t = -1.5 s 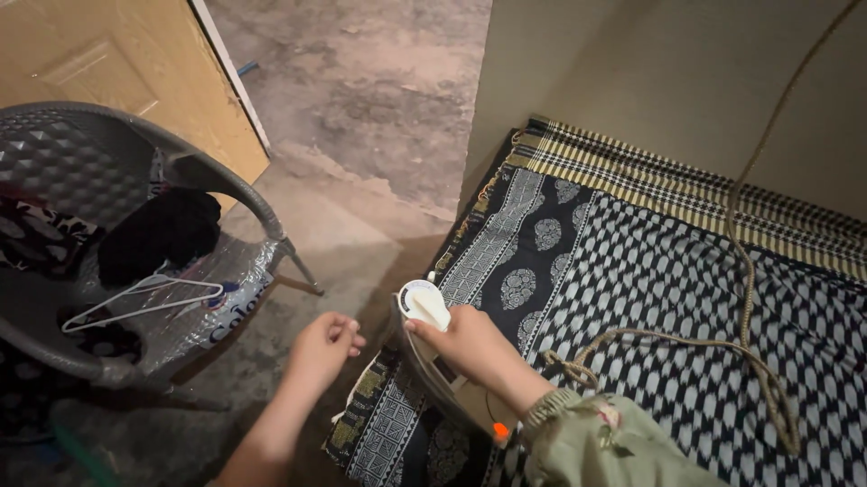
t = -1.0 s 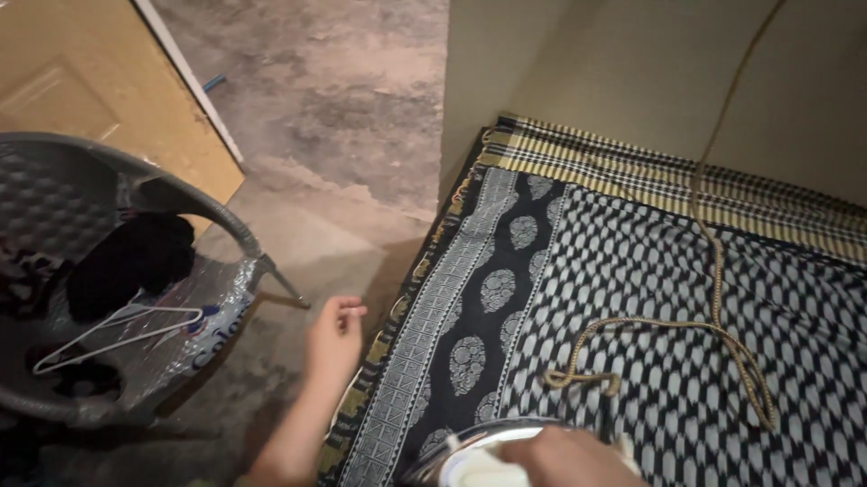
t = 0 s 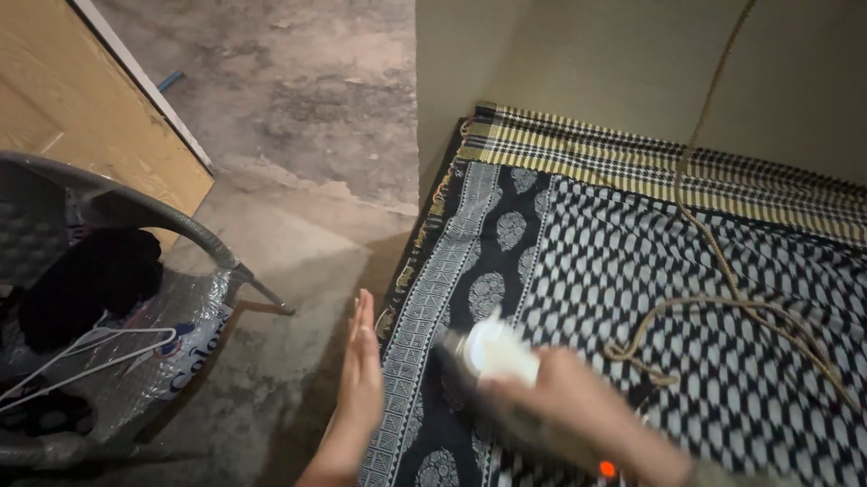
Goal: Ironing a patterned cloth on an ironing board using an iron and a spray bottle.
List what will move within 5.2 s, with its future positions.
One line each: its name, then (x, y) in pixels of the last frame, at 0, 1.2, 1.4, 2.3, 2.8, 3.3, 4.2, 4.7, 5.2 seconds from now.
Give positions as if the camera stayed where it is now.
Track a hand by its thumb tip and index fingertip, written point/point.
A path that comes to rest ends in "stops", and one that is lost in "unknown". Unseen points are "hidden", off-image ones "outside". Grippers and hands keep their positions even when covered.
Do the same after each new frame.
cream and white electric iron: (535, 409) (513, 441) (538, 424) (615, 372) (562, 419) (498, 231) (472, 329) (455, 349) (466, 420)
left hand: (365, 324)/(364, 291) (362, 289)/(363, 262) (475, 315)/(443, 271) (466, 318)/(444, 279) (404, 327)/(391, 294) (418, 369)/(377, 327) (388, 353)/(369, 318) (326, 346)/(327, 317) (303, 366)/(333, 338)
right hand: (495, 391)/(520, 397) (494, 454)/(504, 431) unknown

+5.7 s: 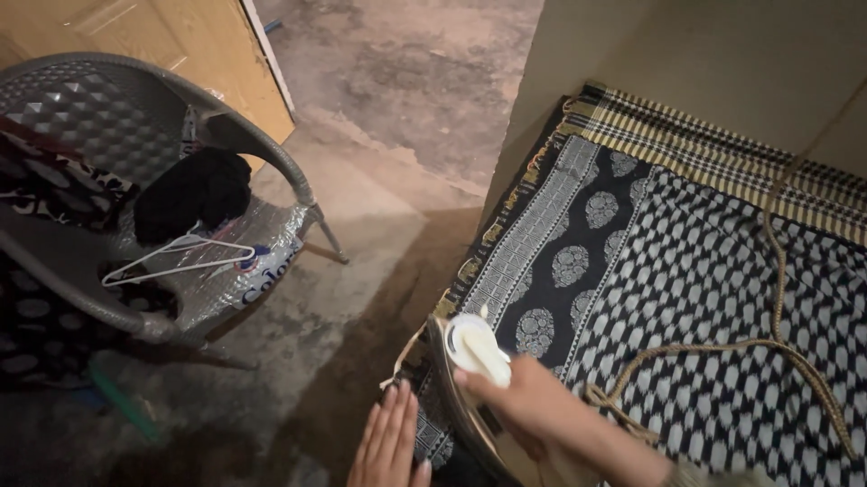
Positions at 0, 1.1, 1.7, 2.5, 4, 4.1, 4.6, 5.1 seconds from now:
cream and white electric iron: (504, 410) (498, 405) (484, 396) (563, 290) outside outside (714, 408) (731, 303)
left hand: (430, 453)/(409, 397) outside/(408, 422) outside/(397, 431) (499, 349)/(487, 303) (529, 292)/(526, 259) (558, 309)/(552, 268) (577, 318)/(569, 265) (580, 316)/(571, 265)
right hand: (464, 372)/(485, 400) (459, 405)/(485, 413) (443, 389)/(473, 392) (536, 256)/(561, 276) (622, 473)/(613, 451) (641, 481)/(635, 460) (688, 372)/(705, 389) (716, 259)/(729, 284)

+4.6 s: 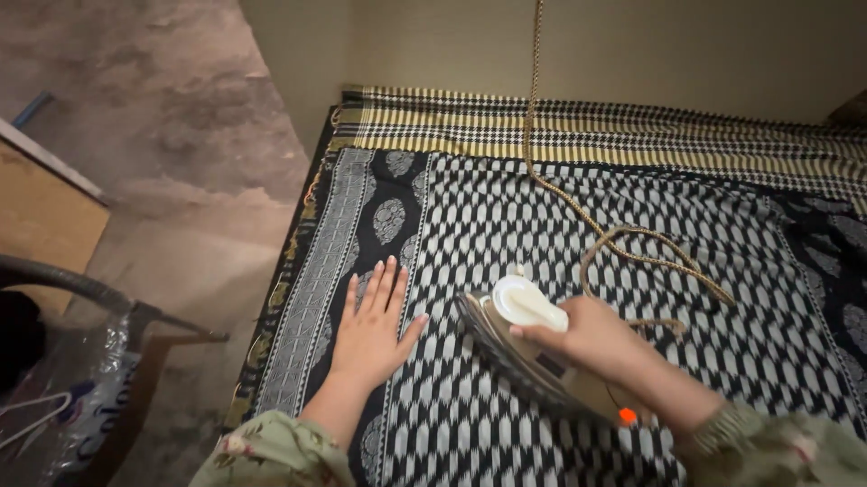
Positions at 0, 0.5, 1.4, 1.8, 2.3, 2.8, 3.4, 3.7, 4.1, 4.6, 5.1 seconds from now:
cream and white electric iron: (553, 356) (548, 250) (559, 479) outside (647, 373) (639, 264) (617, 259) (633, 395) outside (751, 372) (746, 294)
left hand: (421, 316)/(398, 266) (420, 314)/(398, 266) (401, 300)/(386, 263) (413, 300)/(392, 262) (487, 326)/(464, 278) (489, 332)/(467, 283) (490, 330)/(466, 285) (478, 311)/(465, 278) (487, 303)/(471, 267) (590, 330)/(563, 276) (593, 338)/(556, 287)
right hand: (520, 333)/(548, 338) (520, 215)/(545, 231) (516, 459)/(544, 456) outside/(627, 485) (613, 347)/(640, 357) (605, 239)/(628, 253) (594, 209)/(611, 240) (597, 355)/(607, 365) outside (729, 345)/(746, 353) (717, 263)/(730, 276)

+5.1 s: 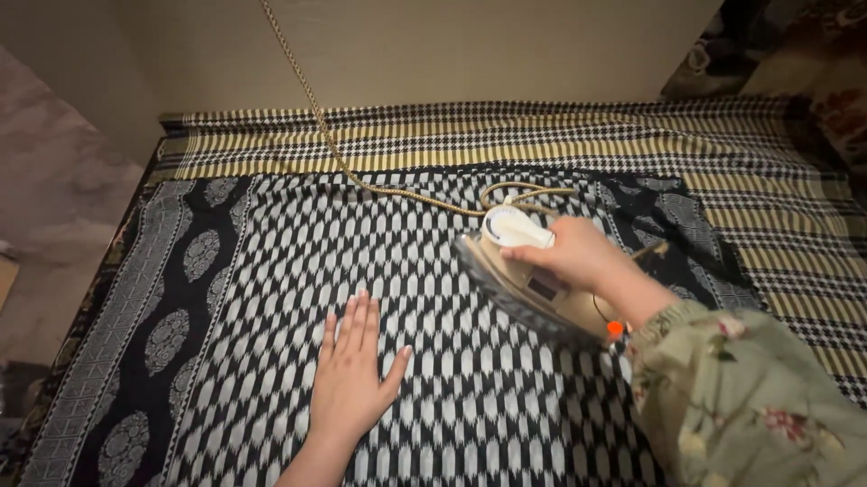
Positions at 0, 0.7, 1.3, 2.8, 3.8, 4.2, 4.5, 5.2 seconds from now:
cream and white electric iron: (545, 281) (520, 350) outside (568, 260) (637, 458) (644, 319) (640, 259) (607, 406)
left hand: (404, 348)/(366, 301) (384, 326)/(371, 289) (426, 354)/(400, 290) (456, 348)/(420, 299) (460, 335)/(435, 282) (462, 339)/(438, 282) (464, 343)/(440, 284) (469, 327)/(445, 274)
right hand: (507, 255)/(538, 264) (476, 327)/(489, 340) outside (544, 212)/(572, 243) (604, 433)/(646, 424) (622, 285)/(651, 294) (619, 214)/(651, 226) (588, 362)/(601, 397)

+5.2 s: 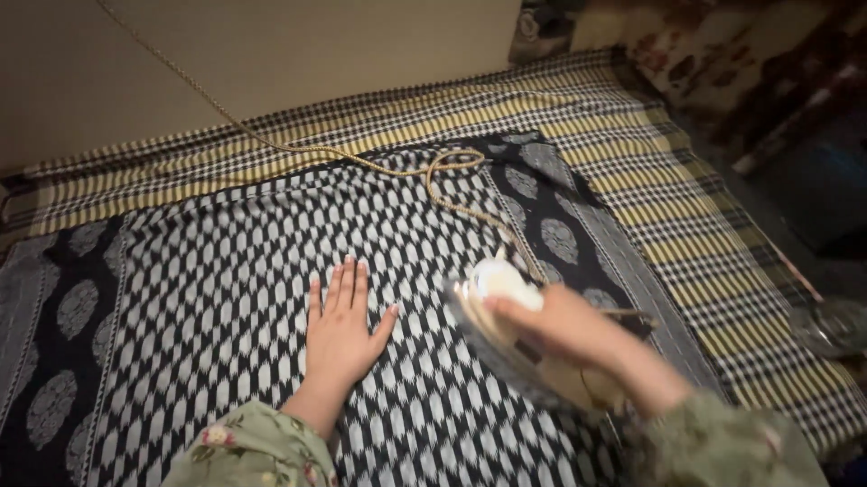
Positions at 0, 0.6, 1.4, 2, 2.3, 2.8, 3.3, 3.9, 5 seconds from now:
cream and white electric iron: (535, 341) (680, 415) (661, 356) (624, 285) (615, 244) (667, 252) (664, 197) (678, 185) (678, 185)
black and white patterned cloth: (345, 331) (345, 331) (345, 331) (345, 331) (345, 331) (345, 331) (345, 331) (383, 388) (365, 447)
left hand: (391, 306)/(356, 263) (503, 304)/(486, 262) (571, 203)/(587, 184) (565, 169)/(576, 158) (508, 211)/(509, 173) (335, 333)/(295, 310) (130, 467)/(74, 482) outside outside
right hand: (496, 304)/(520, 333) (663, 353)/(682, 374) (664, 318)/(670, 329) (613, 223)/(625, 260) (604, 186)/(616, 218) (659, 190)/(674, 231) (665, 192)/(704, 183) (708, 347)/(736, 342) (725, 406)/(732, 402)

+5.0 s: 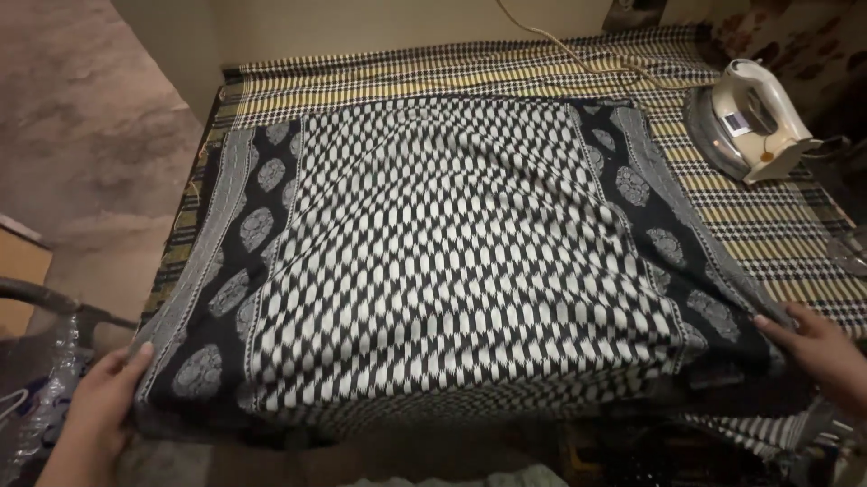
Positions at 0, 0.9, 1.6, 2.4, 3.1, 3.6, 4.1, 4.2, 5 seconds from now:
black and white patterned cloth: (450, 257) (448, 284) (453, 290) (445, 311) (431, 271) (451, 261) (438, 266) (439, 265) (543, 243)
left hand: (143, 349)/(152, 351) (158, 381)/(153, 400) (113, 390)/(112, 395) (145, 381)/(120, 392) (156, 308)/(132, 321) (209, 213)/(194, 211) (195, 230)/(195, 221) (199, 231)/(197, 221) (538, 115)/(532, 92)
right hand: (756, 319)/(764, 323) (734, 330)/(777, 333) (781, 343)/(803, 355) unknown

